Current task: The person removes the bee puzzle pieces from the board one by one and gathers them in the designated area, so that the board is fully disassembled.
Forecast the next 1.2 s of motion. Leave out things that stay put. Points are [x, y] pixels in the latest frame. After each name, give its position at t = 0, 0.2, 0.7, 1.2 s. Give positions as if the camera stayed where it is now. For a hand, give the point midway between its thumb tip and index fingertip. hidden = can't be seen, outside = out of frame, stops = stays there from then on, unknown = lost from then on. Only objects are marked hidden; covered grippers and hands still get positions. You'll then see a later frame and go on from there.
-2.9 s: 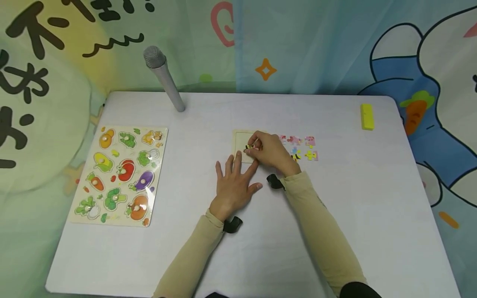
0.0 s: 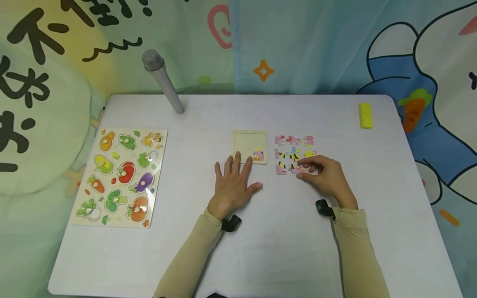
right hand: [303, 169] [303, 169] [286, 154] unknown

